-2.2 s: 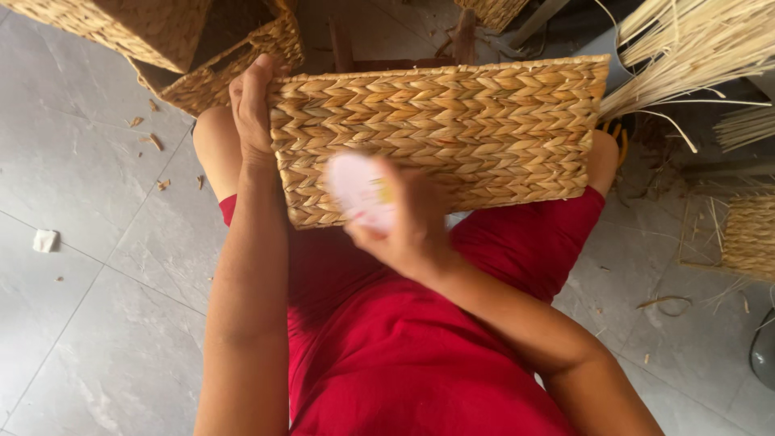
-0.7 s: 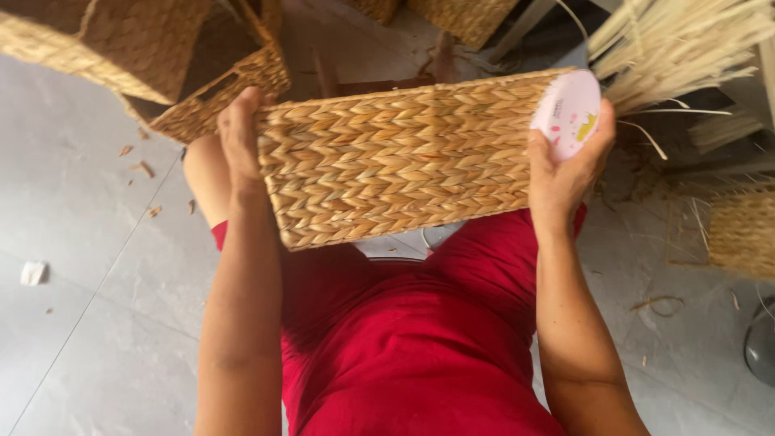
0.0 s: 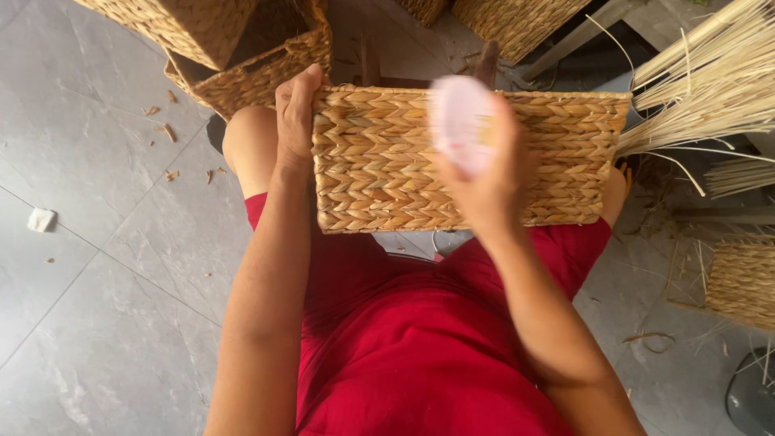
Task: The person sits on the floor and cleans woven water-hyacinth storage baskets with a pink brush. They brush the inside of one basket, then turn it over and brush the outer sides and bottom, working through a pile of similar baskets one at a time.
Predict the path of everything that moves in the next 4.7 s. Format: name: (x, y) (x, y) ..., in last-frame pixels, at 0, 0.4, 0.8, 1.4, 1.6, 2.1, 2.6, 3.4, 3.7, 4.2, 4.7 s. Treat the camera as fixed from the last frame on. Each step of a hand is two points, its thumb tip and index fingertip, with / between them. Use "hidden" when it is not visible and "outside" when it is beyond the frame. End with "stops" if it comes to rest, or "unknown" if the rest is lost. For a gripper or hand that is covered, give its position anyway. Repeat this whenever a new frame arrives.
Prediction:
woven rectangular basket: (466, 159) (469, 158) (458, 158) (451, 155) (448, 154) (446, 157) (444, 149) (526, 132) (536, 150) (500, 172) (502, 170)
pink oval brush: (464, 124) (460, 166) (347, 203) (493, 187) (401, 192) (624, 203) (603, 205) (662, 209) (640, 228) (686, 238) (442, 213)
left hand: (313, 56)/(326, 89) (312, 59)/(329, 88) (302, 62)/(319, 86) (294, 58)/(314, 82) (289, 57)/(312, 76) (292, 59)/(312, 78) (481, 61)/(471, 58) (618, 10)/(561, 41) (448, 30)/(436, 72) (391, 98)/(375, 127) (394, 110)/(368, 137)
right hand: (446, 153)/(501, 101) (434, 195)/(487, 148) (349, 232)/(377, 167) (465, 209)/(530, 174) (394, 217)/(442, 162) (601, 207)/(650, 196) (591, 215)/(630, 202) (679, 228)/(673, 192) (666, 246)/(650, 199) (722, 274)/(684, 212) (437, 260)/(504, 192)

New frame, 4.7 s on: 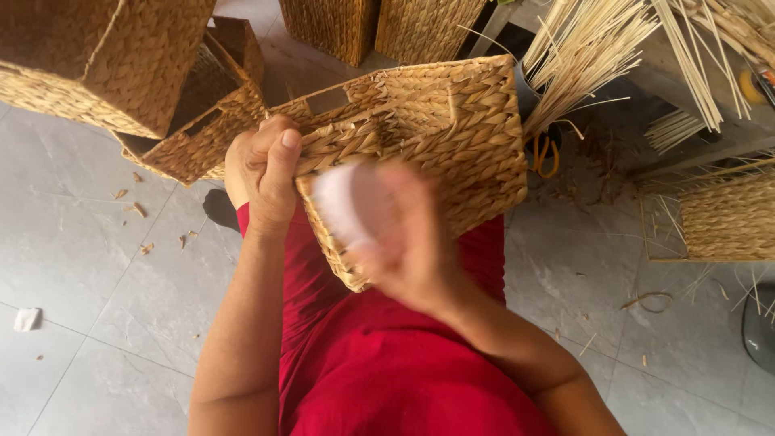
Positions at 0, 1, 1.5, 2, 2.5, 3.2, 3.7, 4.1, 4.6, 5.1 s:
pink oval brush: (354, 208) (354, 210) (452, 150) (512, 110) (347, 268) (461, 205) (495, 181) (423, 213) (541, 142) (341, 239)
right hand: (364, 252)/(399, 178) (358, 232)/(392, 171) (427, 171)/(488, 123) (481, 137)/(552, 89) (354, 289)/(388, 224) (433, 227)/(495, 183) (471, 200)/(536, 159) (399, 247)/(454, 188) (500, 165)/(570, 126) (343, 263)/(378, 197)

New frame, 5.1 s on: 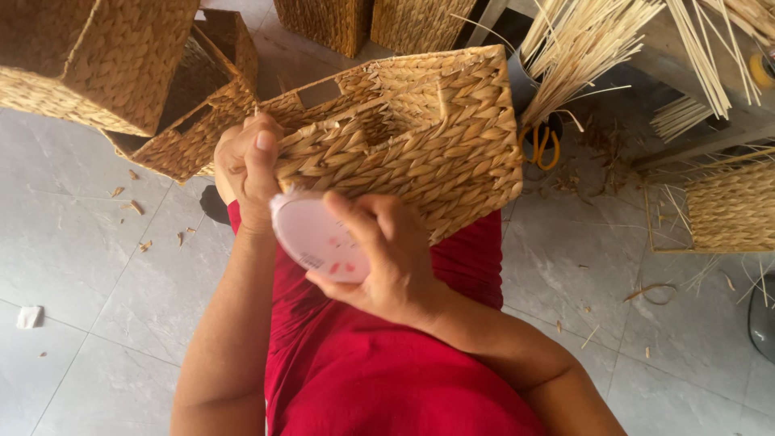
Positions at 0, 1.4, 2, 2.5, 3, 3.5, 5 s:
pink oval brush: (321, 236) (489, 138) (528, 155) (341, 269) (533, 158) (403, 218) (537, 130)
left hand: (268, 134)/(272, 159) (288, 118)/(289, 149) (286, 118)/(284, 152) (263, 111)/(270, 146) (272, 113)/(275, 147) (265, 116)/(266, 149) (368, 93)/(369, 55)
right hand: (326, 261)/(355, 194) (456, 166)/(526, 117) (496, 177)/(563, 138) (343, 302)/(367, 239) (493, 178)/(563, 143) (389, 246)/(436, 190) (536, 139)/(565, 110)

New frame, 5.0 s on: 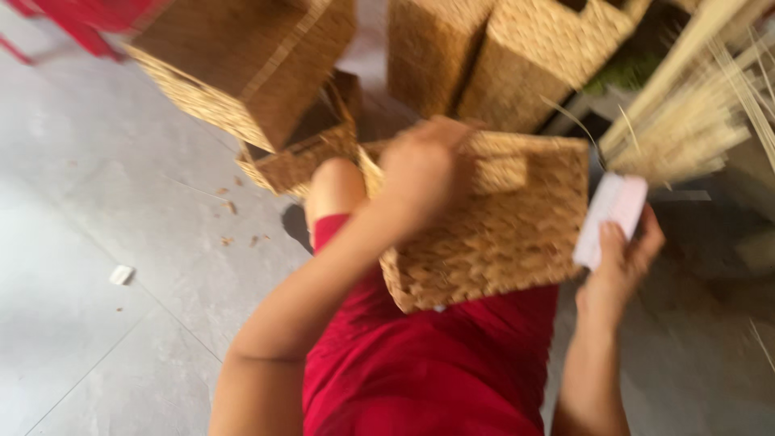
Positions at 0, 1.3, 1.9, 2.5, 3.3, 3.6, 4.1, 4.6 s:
woven rectangular basket: (478, 216) (470, 236) (458, 219) (443, 221) stops
pink oval brush: (610, 219) (635, 200) (611, 208) (345, 199) (328, 197) (485, 186) (386, 186) (573, 187)
left hand: (470, 157)/(478, 129) (355, 129)/(346, 159) (325, 130)/(347, 152) (328, 145)/(331, 167) stops
right hand: (609, 226)/(641, 207) (662, 199)/(646, 167) (625, 209)/(633, 193) (349, 223)/(362, 173) (335, 224)/(349, 167) (471, 208)/(505, 166) (378, 211)/(405, 162) (541, 203)/(592, 168)

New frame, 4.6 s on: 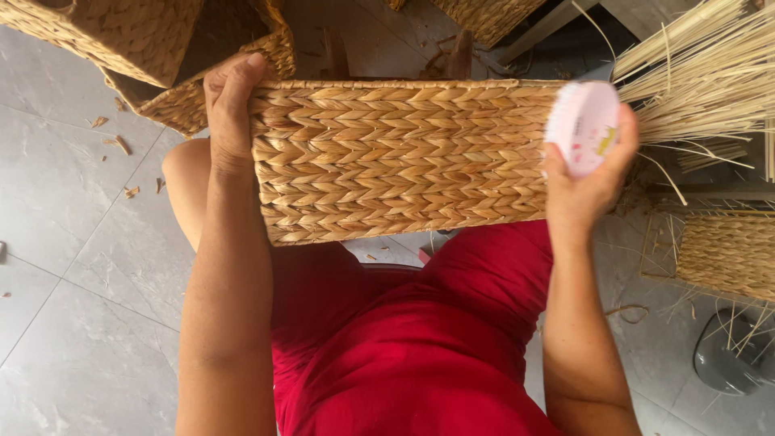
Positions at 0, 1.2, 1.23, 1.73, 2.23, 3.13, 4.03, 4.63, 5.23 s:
woven rectangular basket: (418, 160) (406, 153) (406, 152) (406, 154) (426, 157) (426, 157) (400, 142) (396, 152) (402, 151)
pink oval brush: (582, 128) (455, 193) (426, 197) (520, 177) (576, 177) (566, 175) (396, 171) (579, 132) (524, 114)
left hand: (252, 60)/(255, 92) (234, 50)/(254, 79) (232, 50)/(254, 77) (232, 54)/(250, 87) (174, 283)/(178, 242) outside (331, 72)/(313, 72) (318, 77)/(313, 76) (317, 76)/(315, 80)
right hand: (538, 144)/(614, 106) (429, 218)/(484, 174) (407, 223)/(456, 174) (491, 195)/(559, 153) (551, 193)/(610, 170) (540, 187)/(600, 167) (373, 198)/(422, 140) (538, 148)/(620, 118) (490, 139)/(567, 97)

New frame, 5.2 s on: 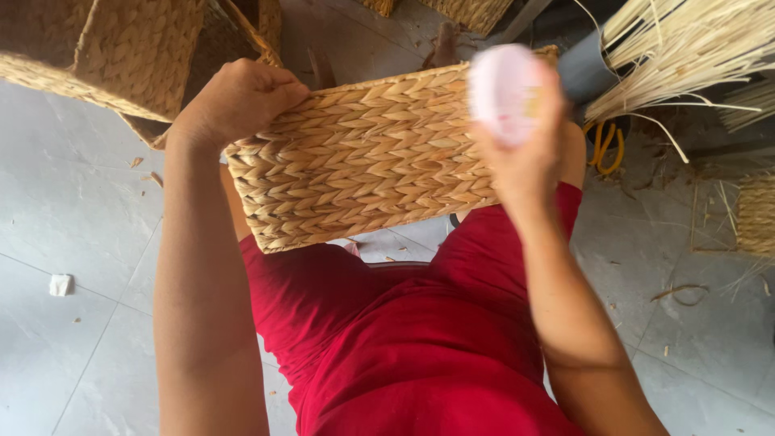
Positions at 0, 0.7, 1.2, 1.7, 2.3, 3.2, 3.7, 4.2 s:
woven rectangular basket: (394, 149) (406, 148) (414, 144) (397, 148) (390, 145) (389, 147) (389, 150) (402, 145)
pink oval brush: (506, 94) (300, 178) (458, 169) (478, 181) (350, 205) (375, 184) (528, 104) (286, 136)
left hand: (300, 91)/(301, 95) (306, 72)/(312, 89) (320, 91)/(323, 87) (298, 92)/(298, 91) (268, 86)/(262, 89) (264, 90)/(256, 108) (241, 70)/(266, 97) (217, 47)/(276, 90)
right hand: (479, 125)/(543, 69) (305, 204)/(310, 145) (433, 201)/(483, 147) (457, 205)/(508, 158) (348, 236)/(367, 175) (373, 212)/(402, 152) (491, 130)/(562, 83) (293, 170)/(304, 98)

